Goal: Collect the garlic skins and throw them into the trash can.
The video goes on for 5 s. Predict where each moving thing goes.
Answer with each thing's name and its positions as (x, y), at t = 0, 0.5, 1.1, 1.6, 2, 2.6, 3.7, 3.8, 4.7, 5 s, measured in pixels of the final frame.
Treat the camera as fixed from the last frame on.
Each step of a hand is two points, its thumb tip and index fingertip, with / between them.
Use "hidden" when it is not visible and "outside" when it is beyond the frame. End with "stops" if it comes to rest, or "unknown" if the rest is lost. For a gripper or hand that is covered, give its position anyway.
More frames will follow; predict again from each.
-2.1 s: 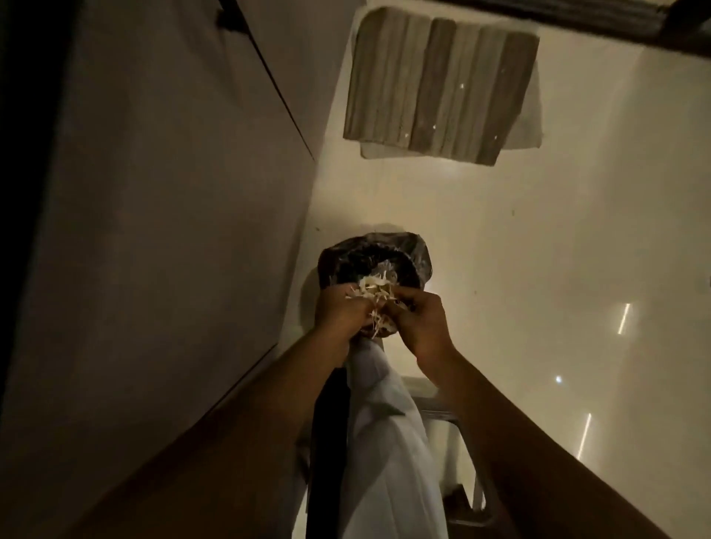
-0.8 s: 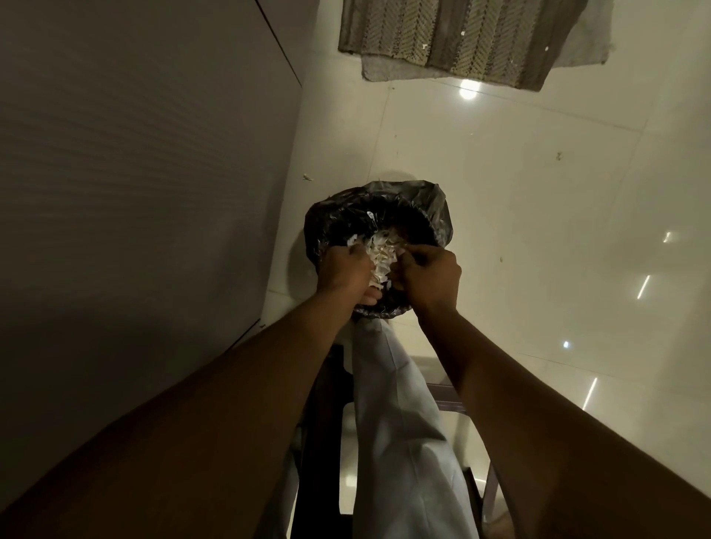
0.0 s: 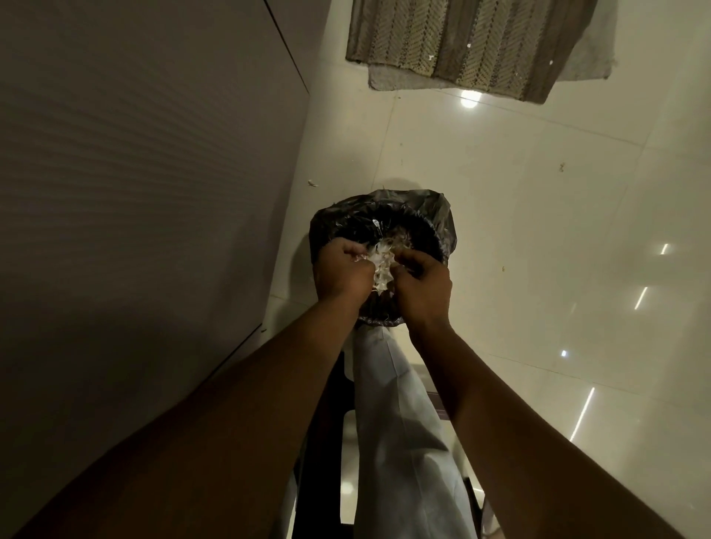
left hand: (371, 266)/(367, 250) (380, 268)/(379, 264) (201, 362)/(228, 330) unknown
right hand: (391, 265)/(389, 251) (399, 272)/(398, 262) (342, 372)/(306, 308) unknown

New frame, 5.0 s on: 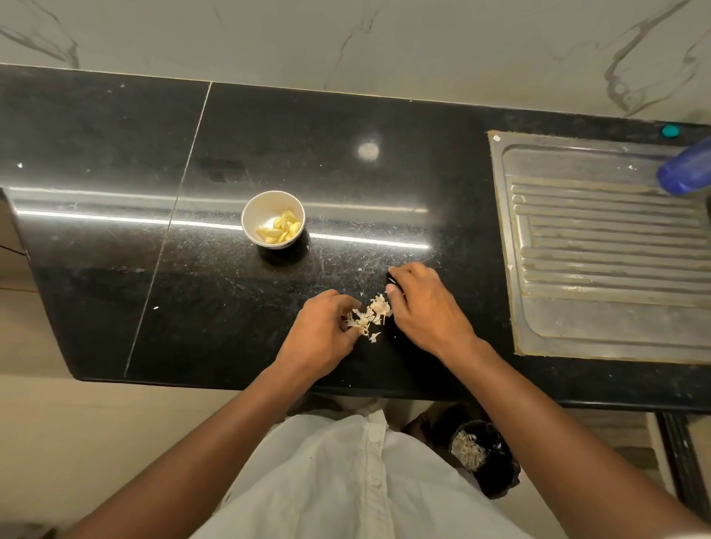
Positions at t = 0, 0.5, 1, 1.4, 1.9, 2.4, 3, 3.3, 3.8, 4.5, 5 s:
small bunch of garlic skins: (370, 316) (368, 325) (411, 301) (560, 372) (572, 490) (504, 471) (495, 465) (498, 464) hidden hidden hidden
left hand: (361, 324)/(360, 296) (362, 326)/(366, 318) (409, 294)/(411, 296) (571, 365)/(570, 366) (578, 490)/(579, 491) (499, 468)/(502, 467) (500, 465)/(503, 460) (503, 458)/(498, 456) (499, 458)/(501, 455) (551, 471)/(566, 480) (679, 434)/(693, 437)
right hand: (391, 283)/(391, 266) (374, 331)/(369, 321) (413, 304)/(410, 294) (570, 377)/(564, 362) (583, 500)/(579, 489) (500, 487)/(507, 476) (500, 477)/(499, 470) (503, 467)/(498, 471) (505, 471)/(504, 473) (549, 489)/(553, 478) (682, 464)/(688, 447)

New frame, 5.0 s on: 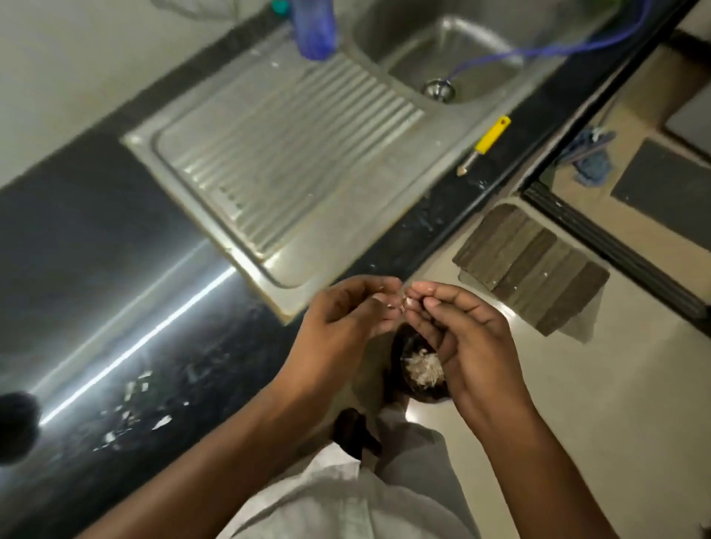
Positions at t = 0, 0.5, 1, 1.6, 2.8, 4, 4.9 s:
pinch of tiny garlic skin scraps: (133, 407) (133, 407) (133, 407) (133, 407) (94, 447) (113, 435) (92, 432)
left hand: (385, 298)/(400, 288) outside outside outside (84, 496)/(58, 453) (61, 445)/(25, 409) (70, 472)/(40, 431)
right hand: (430, 306)/(418, 290) (58, 372)/(26, 373) outside (93, 427)/(81, 371) (90, 468)/(64, 420) (174, 461)/(157, 397) (113, 484)/(93, 439)

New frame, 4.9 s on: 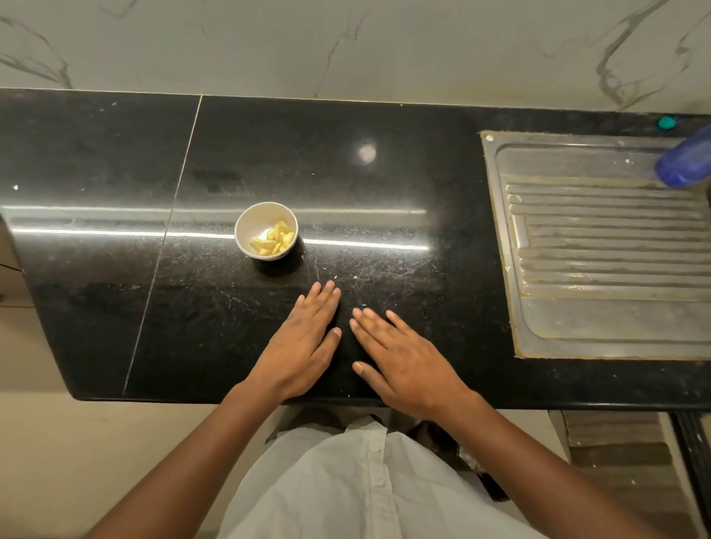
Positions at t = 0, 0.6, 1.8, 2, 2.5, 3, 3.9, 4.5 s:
pinch of tiny garlic skin scraps: (360, 315) (357, 323) (372, 321) (371, 319) (376, 312) (380, 283) (466, 307) (660, 472)
left hand: (338, 328)/(338, 287) (334, 312)/(340, 290) (357, 309)/(361, 305) (363, 314)/(365, 306) (356, 300)/(356, 304) (344, 269)/(343, 273) (418, 306)/(418, 311) (647, 453)/(650, 463)
right hand: (358, 360)/(354, 317) (373, 360)/(358, 332) (383, 324)/(371, 319) (374, 338)/(371, 335) (382, 318)/(374, 314) (379, 287)/(380, 279) (471, 310)/(472, 299) (666, 480)/(676, 472)

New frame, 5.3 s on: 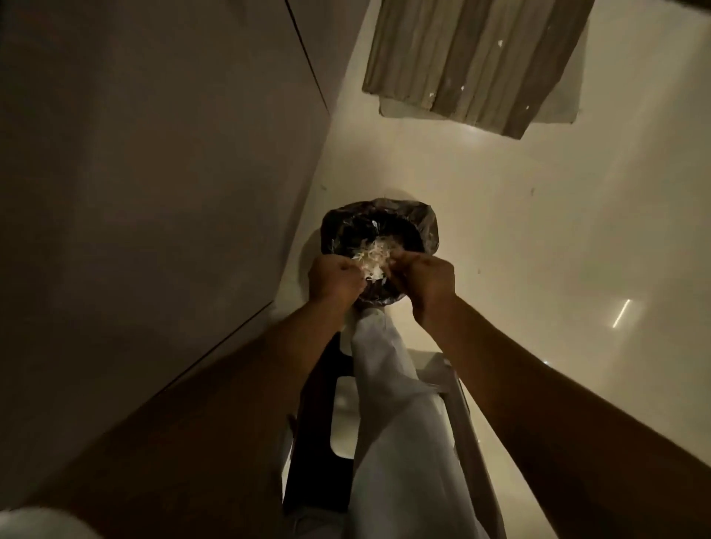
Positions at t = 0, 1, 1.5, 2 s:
left hand: (357, 277)/(365, 276) (374, 258)/(365, 252) (361, 256)/(351, 246) (349, 257)/(349, 254)
right hand: (390, 271)/(391, 261) (389, 249)/(385, 250) (380, 258)/(387, 238) (374, 263)/(377, 260)

